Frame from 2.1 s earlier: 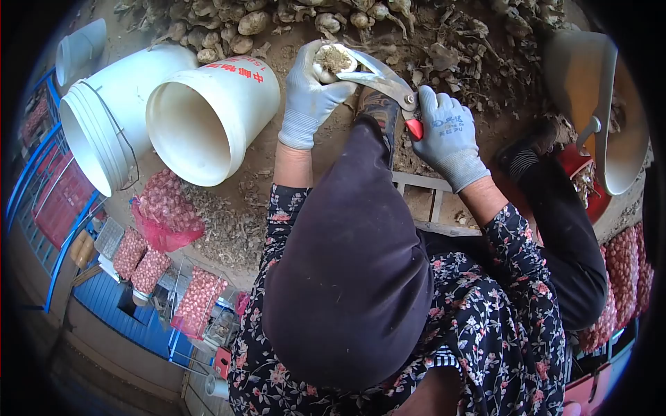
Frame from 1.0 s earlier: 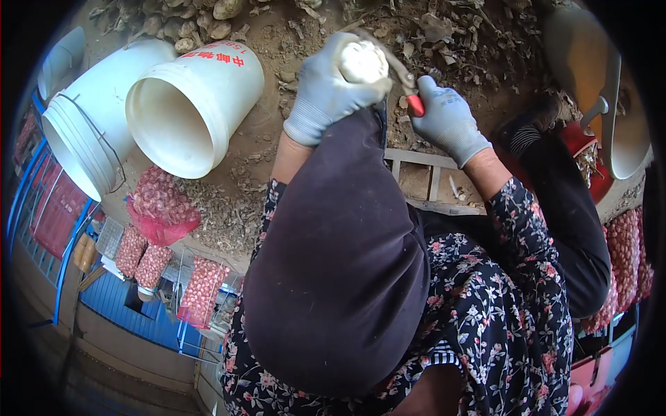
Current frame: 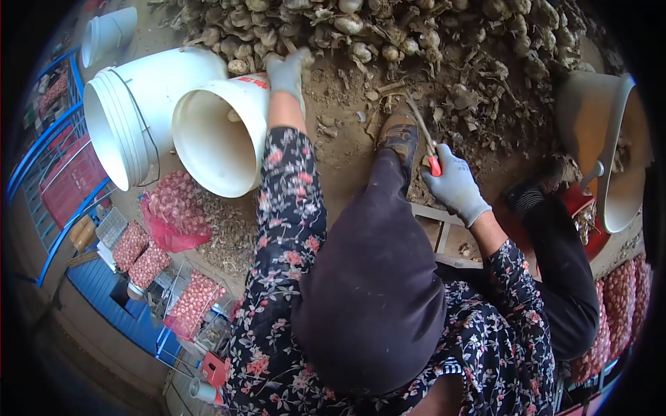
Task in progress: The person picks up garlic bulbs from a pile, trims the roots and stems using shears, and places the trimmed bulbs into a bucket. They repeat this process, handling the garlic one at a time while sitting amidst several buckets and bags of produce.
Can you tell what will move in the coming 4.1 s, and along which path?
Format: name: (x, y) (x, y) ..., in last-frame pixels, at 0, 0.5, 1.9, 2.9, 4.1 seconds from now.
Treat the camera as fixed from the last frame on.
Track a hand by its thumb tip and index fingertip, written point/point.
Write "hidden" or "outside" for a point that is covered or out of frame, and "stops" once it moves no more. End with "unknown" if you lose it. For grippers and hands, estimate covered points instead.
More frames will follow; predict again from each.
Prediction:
red-handled shears: (429, 145) (396, 115) (425, 141) (441, 167) (442, 168)
garlic bulb: (302, 58) (352, 98) (378, 101) (399, 134) hidden
left hand: (312, 50)/(299, 54) (368, 105)/(335, 73) (398, 124)/(367, 81) (411, 163)/(398, 113) (303, 68)/(274, 56)
right hand: (423, 168)/(437, 157) (398, 145)/(410, 129) (421, 171)/(444, 148) (447, 193)/(458, 172) (438, 194)/(452, 189)

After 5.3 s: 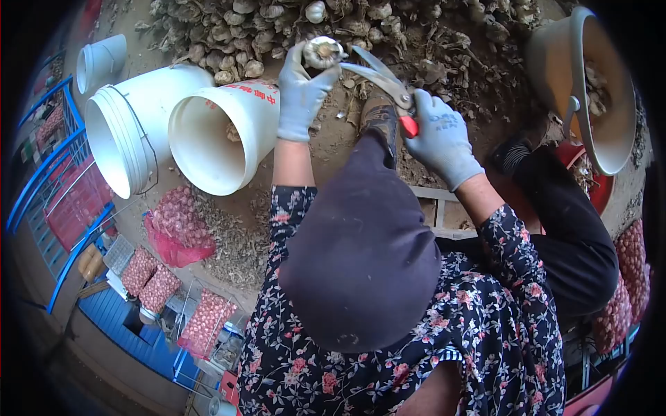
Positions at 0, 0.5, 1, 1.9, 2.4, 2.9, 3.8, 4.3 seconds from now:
red-handled shears: (401, 96) (404, 114) (434, 144) (430, 122) (428, 121) (409, 112) (418, 142) (429, 128)
garlic bulb: (323, 53) (349, 81) (347, 77) hidden hidden hidden hidden hidden
garlic bulb: (315, 11) (315, 11) (315, 11) (315, 11) (323, 31) (346, 68) (362, 96) (211, 126)
left hand: (338, 65)/(318, 41) (364, 100)/(348, 65) (370, 91)/(349, 60) (210, 119)/(180, 114) (335, 34)/(318, 17) (365, 82)/(344, 49) (358, 111)/(369, 82) (222, 119)/(188, 119)
right hand: (406, 124)/(420, 104) (407, 143)/(425, 119) (425, 170)/(438, 161) (417, 150)/(424, 155) (421, 146)/(432, 144) (405, 145)/(428, 121) (410, 172)/(419, 149) (417, 155)/(431, 156)

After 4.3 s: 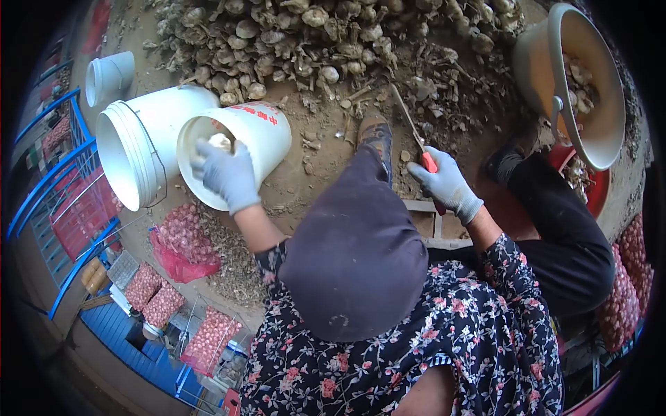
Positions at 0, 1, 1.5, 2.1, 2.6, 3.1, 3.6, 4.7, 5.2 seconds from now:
red-handled shears: (419, 141) (395, 132) (397, 108) (402, 137) (412, 147) (421, 133) (409, 120) (406, 133) (402, 151)
garlic bulb: hidden (343, 99) (366, 116) (349, 114) hidden hidden hidden hidden hidden
garlic bulb: hidden hidden hidden hidden (295, 23) (304, 31) (350, 82) (364, 112) (351, 121)
left hand: (228, 138)/(197, 137) (327, 105)/(338, 83) (362, 123)/(357, 90) (368, 136)/(360, 107) (240, 108)/(213, 97) (305, 42)/(288, 18) (363, 105)/(342, 64) (375, 125)/(362, 91) (348, 125)/(356, 98)
right hand: (409, 168)/(423, 168) (387, 163)/(385, 156) (383, 121)/(378, 130) (414, 163)/(421, 144) (412, 168)/(426, 162) (420, 153)/(428, 137) (405, 150)/(427, 124) (404, 158)/(418, 147) (393, 181)/(396, 155)

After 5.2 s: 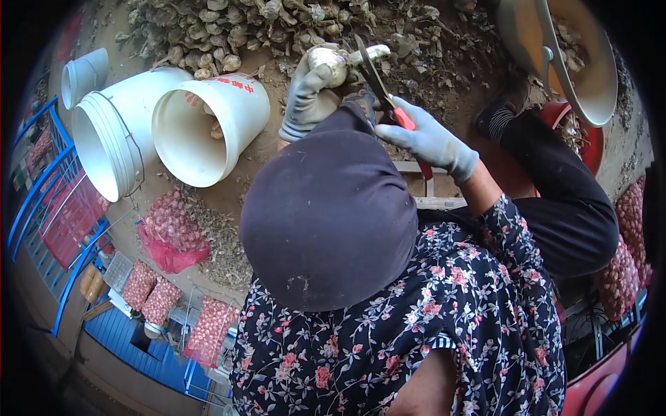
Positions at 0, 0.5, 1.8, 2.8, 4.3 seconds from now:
red-handled shears: (386, 101) (406, 94) (365, 74) (385, 83) (391, 80)
garlic bulb: (327, 67) (200, 119) hidden hidden hidden
garlic bulb: hidden hidden (312, 32) (326, 47) hidden
left hand: (324, 72)/(333, 48) (213, 106)/(181, 102) (339, 47)/(294, 20) (341, 60)/(326, 33) (338, 72)/(322, 34)
right hand: (379, 131)/(381, 107) (394, 118)/(405, 126) (373, 109)/(388, 82) (372, 114)/(377, 114) (402, 107)/(414, 81)

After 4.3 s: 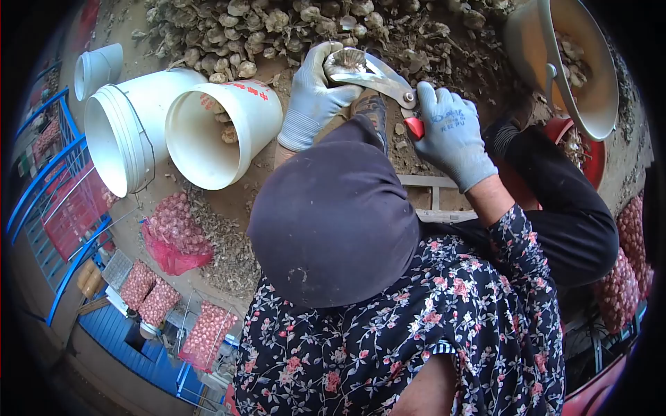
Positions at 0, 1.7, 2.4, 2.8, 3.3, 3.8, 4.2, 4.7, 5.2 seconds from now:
red-handled shears: (404, 95) (421, 112) (405, 86) (400, 87) (407, 117) (414, 112) (410, 110) (388, 94) (403, 116)
garlic bulb: (346, 64) (209, 124) hidden hidden hidden hidden hidden hidden hidden
garlic bulb: hidden hidden (325, 34) (344, 53) (341, 62) hidden hidden hidden hidden
garlic bulb: hidden hidden hidden hidden hidden hidden (321, 31) (333, 69) (346, 67)
left hand: (355, 85)/(341, 47) (221, 114)/(185, 111) (339, 46)/(328, 21) (357, 71)/(342, 39) (349, 68)/(346, 49) (228, 102)/(201, 105) (339, 35)/(315, 37) (342, 79)/(329, 51) (349, 83)/(336, 51)
right hand: (414, 121)/(426, 97) (407, 139)/(414, 143) (409, 111)/(418, 96) (405, 114)/(419, 92) (397, 142)/(406, 122) (399, 133)/(410, 141) (403, 132)/(419, 130) (390, 119)/(397, 104) (406, 144)/(416, 123)

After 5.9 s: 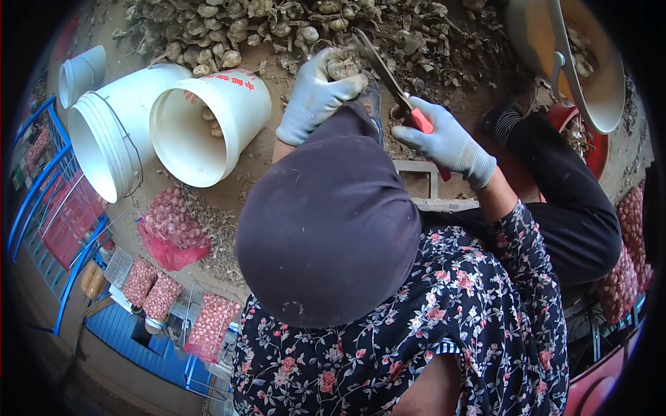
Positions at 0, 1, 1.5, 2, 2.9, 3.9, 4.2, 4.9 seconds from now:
red-handled shears: (404, 102) (394, 106) (445, 108) (464, 119) (452, 84) outside (404, 2) (399, 45)
garlic bulb: (343, 66) (354, 78) (180, 135) hidden hidden hidden hidden hidden
garlic bulb: hidden hidden hidden hidden (263, 30) outside outside (333, 20)
left hand: (361, 76)/(353, 57) (367, 100)/(362, 75) (197, 118)/(172, 121) (324, 34)/(300, 30) (273, 16)/(266, 22) outside outside (355, 28)/(339, 12)
right hand: (395, 134)/(407, 118) (400, 135)/(411, 113) (435, 132)/(445, 131) (452, 148)/(466, 140) (443, 110)/(448, 103) (452, 24)/outside (423, 33)/outside (409, 69)/(415, 58)

